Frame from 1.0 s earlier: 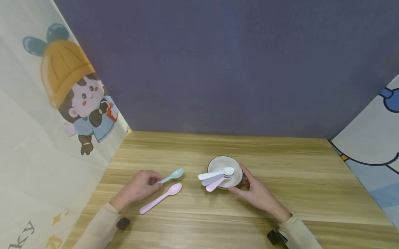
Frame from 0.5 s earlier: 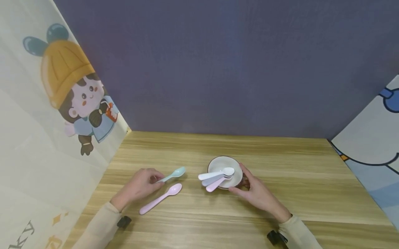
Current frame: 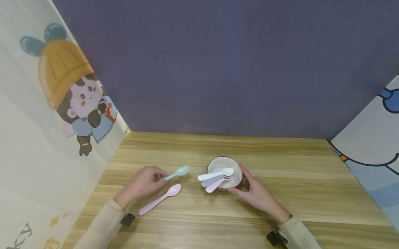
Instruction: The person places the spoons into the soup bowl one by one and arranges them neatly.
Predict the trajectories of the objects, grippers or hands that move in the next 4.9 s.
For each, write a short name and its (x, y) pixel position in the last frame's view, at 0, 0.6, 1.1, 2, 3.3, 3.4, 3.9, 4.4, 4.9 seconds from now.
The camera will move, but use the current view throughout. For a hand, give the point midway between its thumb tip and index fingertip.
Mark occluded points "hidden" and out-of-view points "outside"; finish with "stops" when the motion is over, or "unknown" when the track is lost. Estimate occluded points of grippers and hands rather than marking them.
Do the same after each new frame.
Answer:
mint green plastic spoon: (171, 176) (176, 173) (181, 171) (189, 169) (201, 168) (202, 168) (206, 168) (212, 167) (216, 170)
left hand: (169, 181) (174, 178) (179, 175) (187, 174) (199, 172) (200, 172) (205, 172) (212, 171) (216, 172)

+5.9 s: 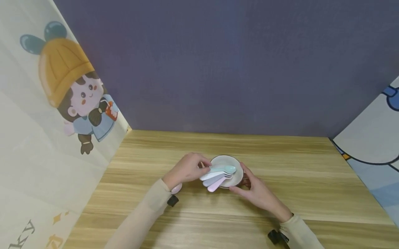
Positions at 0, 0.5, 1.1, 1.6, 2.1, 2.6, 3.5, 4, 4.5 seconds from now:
pink plastic spoon: (174, 192) (174, 192) (174, 192) (174, 192) (174, 192) (174, 192) (174, 192) (164, 197) (164, 198)
left hand: (212, 169) (205, 167) (198, 168) (194, 169) (188, 173) (179, 178) (169, 187) (168, 194) (166, 199)

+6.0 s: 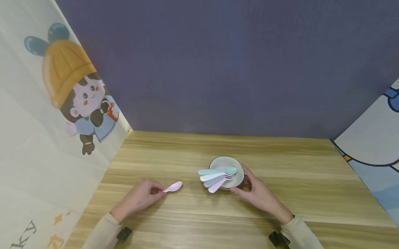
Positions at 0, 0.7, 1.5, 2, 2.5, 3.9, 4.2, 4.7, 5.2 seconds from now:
pink plastic spoon: (163, 192) (167, 186) (170, 180) (174, 175) (178, 172) (186, 167) (189, 167) (192, 166) (196, 166)
left hand: (166, 195) (171, 189) (174, 184) (177, 178) (181, 175) (190, 170) (193, 169) (195, 168) (199, 168)

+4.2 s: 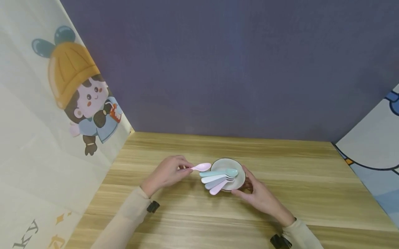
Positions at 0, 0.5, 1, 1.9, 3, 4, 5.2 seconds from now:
pink plastic spoon: (191, 169) (194, 167) (198, 167) (210, 169) (218, 168) (221, 168) (222, 168)
left hand: (195, 170) (197, 169) (201, 170) (214, 171) (222, 170) (225, 170) (224, 168)

